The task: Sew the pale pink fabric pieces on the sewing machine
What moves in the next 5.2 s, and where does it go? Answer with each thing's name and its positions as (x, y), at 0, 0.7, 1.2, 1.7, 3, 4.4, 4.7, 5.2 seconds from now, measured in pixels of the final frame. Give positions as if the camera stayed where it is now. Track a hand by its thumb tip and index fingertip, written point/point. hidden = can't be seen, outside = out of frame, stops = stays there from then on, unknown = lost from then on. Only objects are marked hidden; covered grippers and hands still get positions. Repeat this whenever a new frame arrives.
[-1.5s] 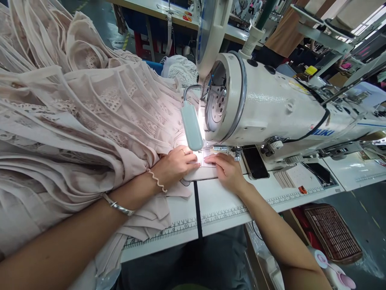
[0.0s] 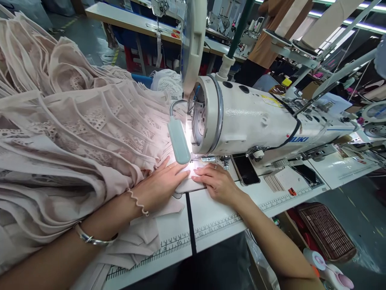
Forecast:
pale pink lace fabric piece: (128, 143) (126, 141) (119, 136) (118, 136) (126, 133) (123, 126) (119, 122) (119, 122)
pale pink lace fabric piece: hidden hidden hidden hidden (78, 150) (78, 150) (93, 152) (101, 153)
left hand: (174, 184)/(189, 176) (182, 172)/(187, 172) (185, 168)/(188, 164) (182, 168)/(183, 172) (183, 166)/(186, 164) (168, 150)/(174, 153) (168, 183)/(177, 183) (171, 201)/(193, 193)
right hand: (206, 178)/(193, 180) (206, 175)/(192, 171) (207, 173)/(192, 166) (207, 169)/(198, 163) (210, 174)/(194, 164) (211, 169)/(199, 165) (180, 199)/(179, 192) (192, 197)/(195, 197)

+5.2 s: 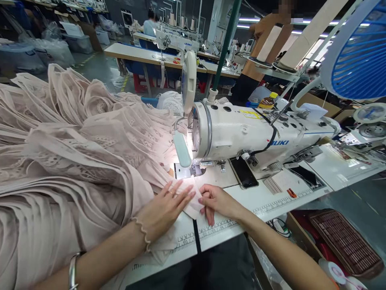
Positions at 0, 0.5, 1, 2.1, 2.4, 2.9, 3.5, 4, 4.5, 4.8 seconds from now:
pale pink lace fabric piece: (124, 161) (132, 155) (128, 159) (130, 158) (130, 159) (129, 156) (130, 155) (131, 152) stops
small pale pink fastener tab: hidden (271, 183) (212, 189) (199, 178) (199, 180) (197, 177) (198, 176) stops
left hand: (177, 204)/(196, 196) (185, 188)/(192, 181) (192, 195)/(200, 186) (190, 193)/(200, 184) (191, 191)/(199, 183) (193, 188)/(199, 182) (192, 186)/(200, 179) (192, 184)/(198, 176) (191, 183)/(199, 176) (187, 179)/(192, 179)
right hand: (195, 199)/(197, 200) (279, 181)/(277, 180) (222, 186)/(217, 187) (201, 174)/(202, 180) (201, 176)/(199, 179) (206, 178)/(194, 174) (210, 177)/(195, 173) (209, 176)/(195, 172) (209, 177)/(195, 172) (210, 177)/(197, 174)

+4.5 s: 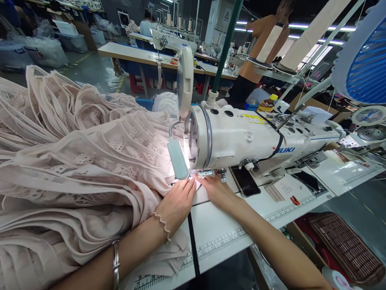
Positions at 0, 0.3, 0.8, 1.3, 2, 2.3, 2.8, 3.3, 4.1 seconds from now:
left hand: (189, 193)/(197, 184) (184, 189)/(189, 187) (182, 186)/(189, 184) (182, 186)/(190, 184) (185, 191)/(187, 196) (177, 192)/(187, 191) (175, 190)/(187, 189) (180, 185)/(188, 183) (183, 180)/(184, 176)
right hand: (209, 184)/(193, 179) (209, 185)/(195, 181) (209, 186)/(194, 185) (210, 183)/(197, 183) (207, 191)/(194, 194) (205, 191)/(194, 195) (205, 191)/(193, 192) (207, 189)/(192, 185) (208, 185)/(196, 178)

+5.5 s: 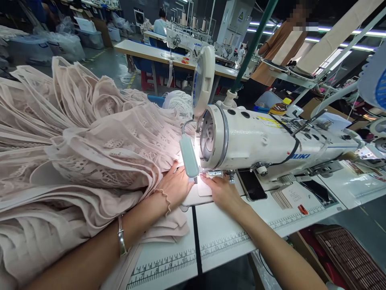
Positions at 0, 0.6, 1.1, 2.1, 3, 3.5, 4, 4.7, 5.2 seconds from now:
pale pink lace fabric piece: (130, 147) (131, 147) (130, 146) (131, 145) (134, 142) (138, 140) (138, 140) hidden hidden
pale pink lace fabric piece: hidden hidden hidden hidden (110, 162) (123, 169) (116, 164) (118, 169) (125, 157)
left hand: (191, 180)/(193, 173) (190, 179)/(193, 174) (191, 179)/(195, 173) (191, 178)/(194, 173) (177, 166)/(180, 169) (144, 205)/(155, 198) (179, 210)/(187, 198) (183, 218)/(180, 218) (185, 174)/(187, 177)
right hand: (217, 186)/(201, 176) (217, 187)/(201, 178) (215, 187)/(200, 177) (214, 186)/(201, 176) (218, 185)/(206, 180) (192, 221)/(190, 224) (210, 205)/(214, 214) (202, 212)/(205, 219) (209, 184)/(204, 174)

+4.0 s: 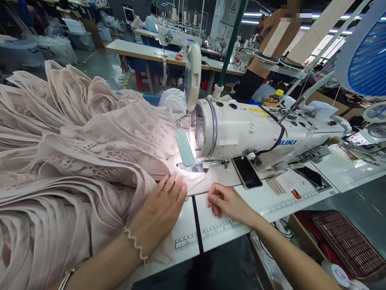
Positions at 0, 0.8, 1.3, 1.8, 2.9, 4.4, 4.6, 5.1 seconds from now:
pale pink lace fabric piece: (118, 161) (120, 166) (126, 155) hidden (126, 153) (132, 156) stops
left hand: (179, 199)/(186, 188) (183, 207)/(181, 207) (183, 168)/(186, 170) unknown
right hand: (207, 194)/(212, 202) (201, 200)/(204, 206) (207, 176)/(202, 167) (214, 180)/(209, 171) (217, 171)/(215, 169) (205, 174)/(204, 179) (204, 176)/(200, 178) (212, 178)/(197, 174)

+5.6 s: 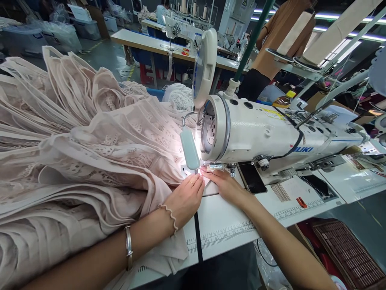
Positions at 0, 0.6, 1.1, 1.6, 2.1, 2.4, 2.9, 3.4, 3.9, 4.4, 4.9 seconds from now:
small pale pink fastener tab: (203, 177) (203, 174) (203, 175) (204, 174) (198, 173) (200, 174) (201, 175) (200, 177) (199, 176) (198, 175) (197, 172)
left hand: (196, 189)/(205, 180) (195, 187)/(204, 179) (196, 185)/(204, 177) (194, 184)/(203, 175) (187, 176)/(190, 179) (188, 181)/(192, 178) (195, 182)/(198, 181) (196, 182)/(194, 186) (184, 184)/(195, 182) (185, 180)/(195, 181) (190, 176)/(196, 174)
right hand: (219, 181)/(199, 173) (218, 180)/(199, 173) (216, 179)/(198, 172) (216, 179)/(199, 173) (215, 181)/(201, 180) (216, 178)/(203, 177) (216, 177)/(204, 177) (214, 181)/(202, 183) (215, 185)/(200, 187) (213, 182)/(199, 182) (212, 181)/(198, 174)

